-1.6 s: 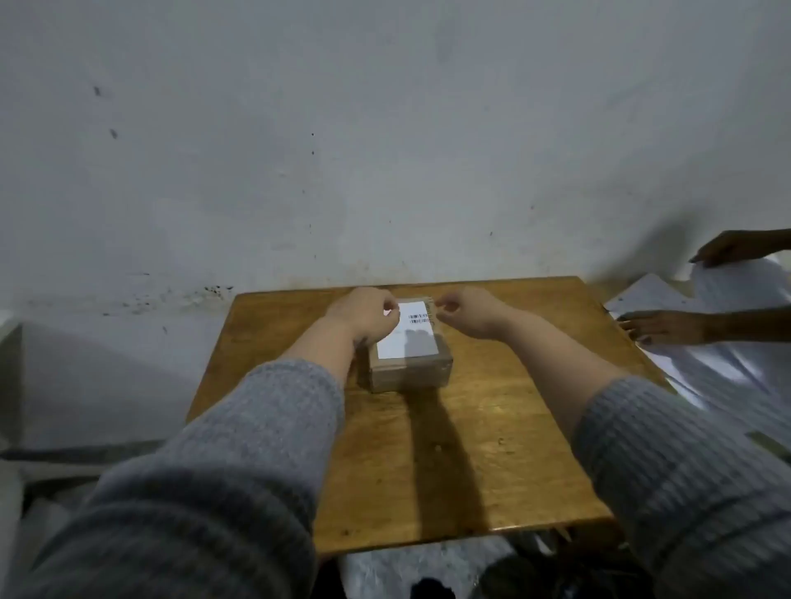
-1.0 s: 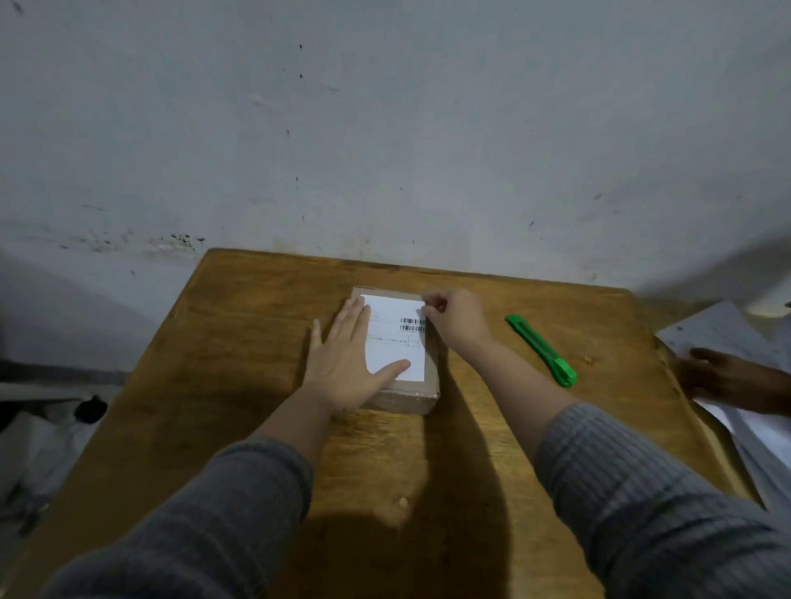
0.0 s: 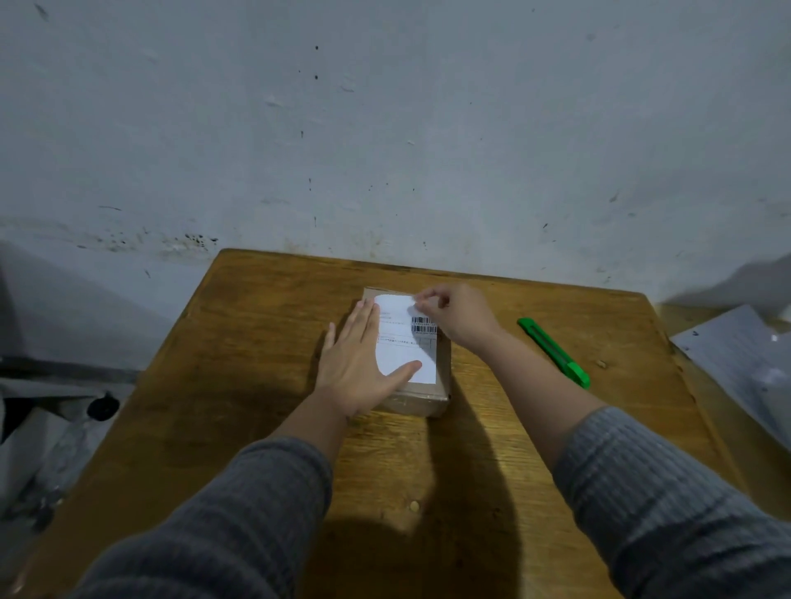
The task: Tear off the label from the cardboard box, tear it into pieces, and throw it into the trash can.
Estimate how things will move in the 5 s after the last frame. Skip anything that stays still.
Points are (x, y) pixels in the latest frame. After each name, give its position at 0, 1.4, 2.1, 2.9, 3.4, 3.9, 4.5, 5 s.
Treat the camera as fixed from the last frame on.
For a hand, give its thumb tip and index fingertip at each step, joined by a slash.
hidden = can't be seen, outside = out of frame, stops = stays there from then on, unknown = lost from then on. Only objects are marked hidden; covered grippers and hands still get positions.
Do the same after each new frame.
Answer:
white barcode label: (407, 338) (409, 340) (415, 331) (440, 598) outside outside outside outside
left hand: (420, 357)/(373, 297) (419, 383)/(380, 301) (414, 315)/(396, 270) (437, 513)/(440, 517) outside outside outside outside
right hand: (418, 301)/(415, 298) (425, 292)/(428, 306) (427, 278)/(428, 293) (486, 574)/(485, 524) outside outside outside outside

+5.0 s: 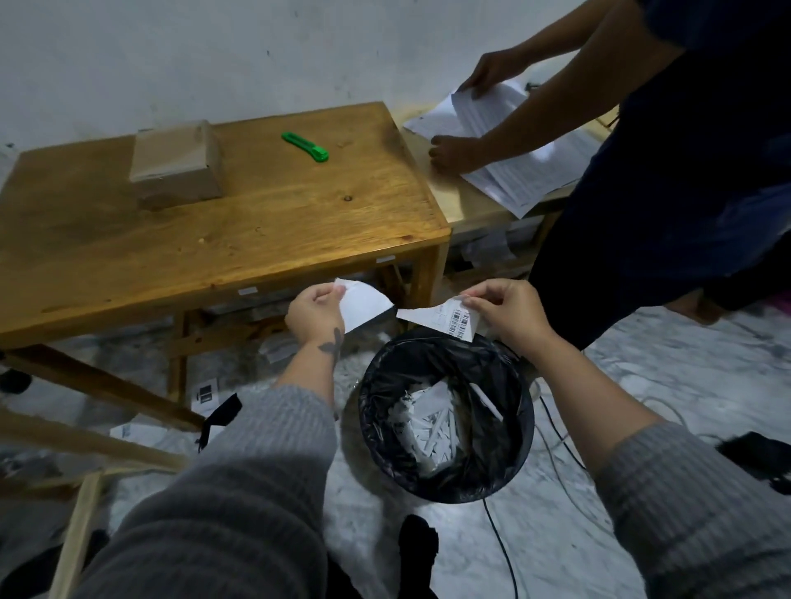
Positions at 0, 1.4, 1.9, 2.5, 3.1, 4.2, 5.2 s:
white barcode label: (445, 320) (419, 273) (420, 268) (421, 261) (420, 270) (422, 299) (420, 292)
left hand: (337, 287)/(337, 289) (403, 266)/(401, 262) (407, 262)/(406, 258) (408, 254)/(406, 251) (413, 249)/(399, 245) (426, 264)/(433, 277) (420, 258)/(427, 271)
right hand: (465, 298)/(460, 299) (435, 269)/(441, 242) (424, 271)/(433, 242) (437, 250)/(439, 233) (430, 257)/(428, 263) (435, 271)/(446, 287) (432, 275)/(441, 288)

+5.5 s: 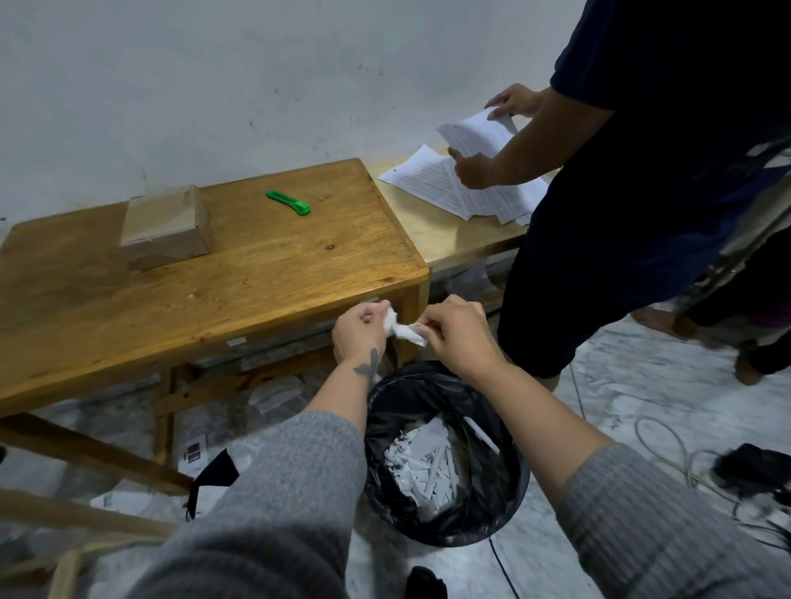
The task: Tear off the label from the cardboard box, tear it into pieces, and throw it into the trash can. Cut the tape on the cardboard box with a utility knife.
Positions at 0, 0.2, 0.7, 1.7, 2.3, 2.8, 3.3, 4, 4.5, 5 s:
white barcode label: (403, 330) (435, 348) (451, 368) hidden hidden hidden hidden hidden hidden hidden
green utility knife: (289, 203) (289, 203) (289, 203) (289, 203) (289, 203) (289, 203) (248, 194) (169, 178) (163, 184) (173, 182)
left hand: (379, 299)/(386, 311) (374, 314)/(378, 325) (448, 358)/(437, 347) (361, 309)/(363, 305) (186, 220)/(194, 216) (165, 207)/(148, 193) (169, 217)/(152, 207) (168, 217)/(150, 207) (166, 213)/(146, 199) (167, 212)/(145, 197)
right hand: (418, 326)/(418, 334) (450, 330)/(441, 337) (458, 356)/(451, 351) (386, 310)/(382, 305) (244, 214)/(244, 217) (271, 200)/(273, 195) (246, 198)/(246, 189) (175, 170)/(162, 167) (166, 174)/(158, 174) (174, 171)/(165, 172)

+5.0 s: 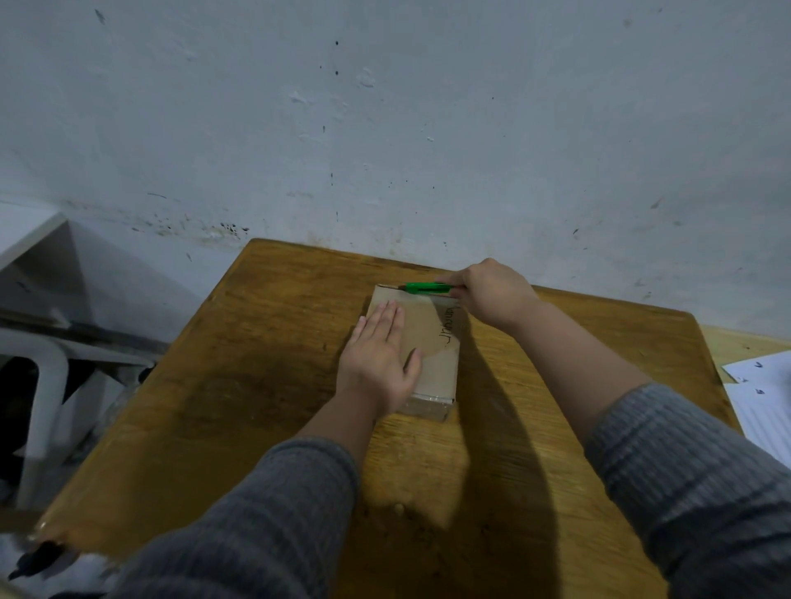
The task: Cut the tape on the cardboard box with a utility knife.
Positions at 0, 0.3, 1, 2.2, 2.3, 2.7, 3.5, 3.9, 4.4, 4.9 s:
green utility knife: (440, 288) (470, 294) (503, 295) (480, 346) (461, 356) (405, 380) (445, 386) (407, 378) (423, 380) (441, 381)
left hand: (419, 344)/(397, 300) (421, 342)/(398, 299) (420, 343)/(400, 299) (396, 392)/(395, 316) (388, 389)/(393, 316) stops
right hand: (452, 284)/(436, 272) (485, 289)/(468, 279) (519, 293)/(501, 278) (498, 362)/(481, 326) (483, 373)/(466, 338) (429, 391)/(403, 356) (471, 399)/(444, 363) (429, 392)/(407, 357) (444, 391)/(421, 356) (464, 392)/(440, 354)

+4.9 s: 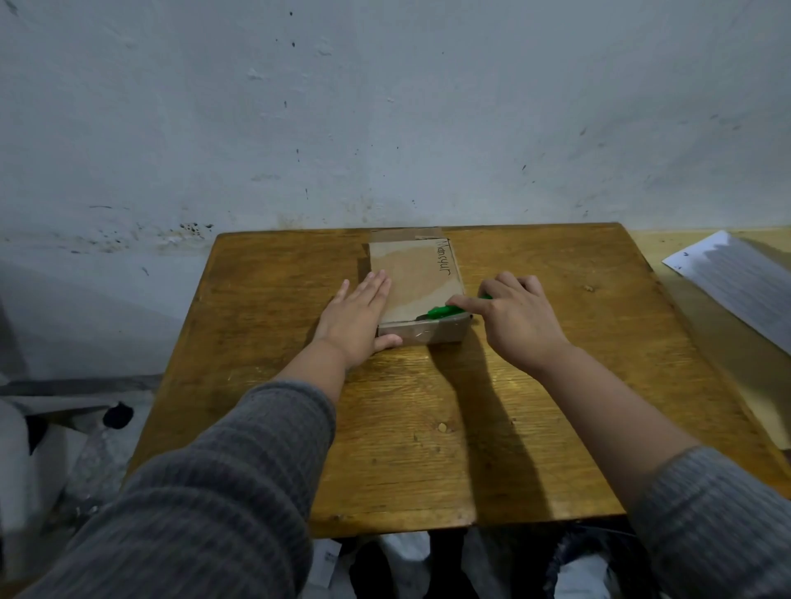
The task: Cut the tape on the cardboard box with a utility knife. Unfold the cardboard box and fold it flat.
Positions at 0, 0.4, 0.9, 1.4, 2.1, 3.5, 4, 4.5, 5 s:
brown cardboard box: (418, 287) (418, 287) (418, 287) (418, 287) (418, 287) (397, 295) (401, 295) (426, 294) (428, 353)
green utility knife: (455, 309) (470, 308) (544, 312) (550, 309) (562, 291) stops
left hand: (405, 334)/(389, 270) (431, 333)/(419, 265) (436, 334)/(418, 266) (465, 323)/(435, 259) (467, 317)/(435, 257) (416, 319)/(395, 262) (415, 325)/(394, 270) (393, 305)/(384, 264) (377, 349)/(360, 296)
right hand: (476, 311)/(448, 287) (497, 311)/(467, 290) (564, 314)/(535, 296) (557, 311)/(556, 286) (497, 276)/(497, 261) (476, 305)/(485, 289) (447, 251)/(436, 240) (500, 279)/(491, 268) (521, 378)/(522, 363)

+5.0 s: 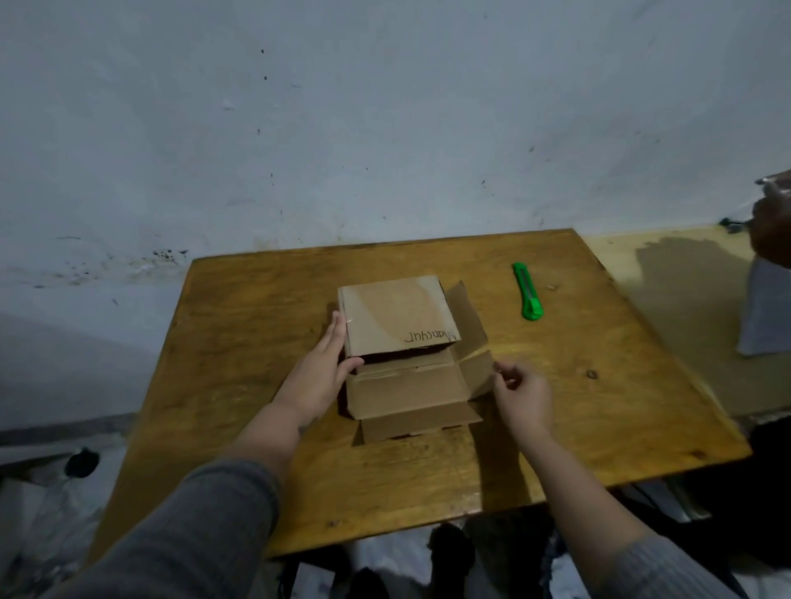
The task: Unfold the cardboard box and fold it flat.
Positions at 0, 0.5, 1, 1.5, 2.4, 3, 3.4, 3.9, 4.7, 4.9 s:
brown cardboard box: (410, 357) (411, 365) (408, 365) (401, 353) (396, 347) (399, 345) (400, 347) stops
left hand: (362, 356)/(342, 306) (362, 373)/(346, 320) (361, 372)/(344, 319) (359, 369)/(338, 318) (326, 386)/(304, 349) (337, 364)/(312, 333) (340, 346)/(324, 313) (274, 371)/(261, 342) (379, 333)/(347, 301) (376, 345)/(334, 316)
right hand: (499, 373)/(499, 359) (462, 356)/(456, 331) (462, 307)/(462, 294) (444, 296)/(447, 260) (423, 265)/(428, 244) (378, 385)/(386, 340) (379, 385)/(386, 341) (380, 387)/(387, 341) (418, 323)/(425, 292) (428, 323)/(439, 294)

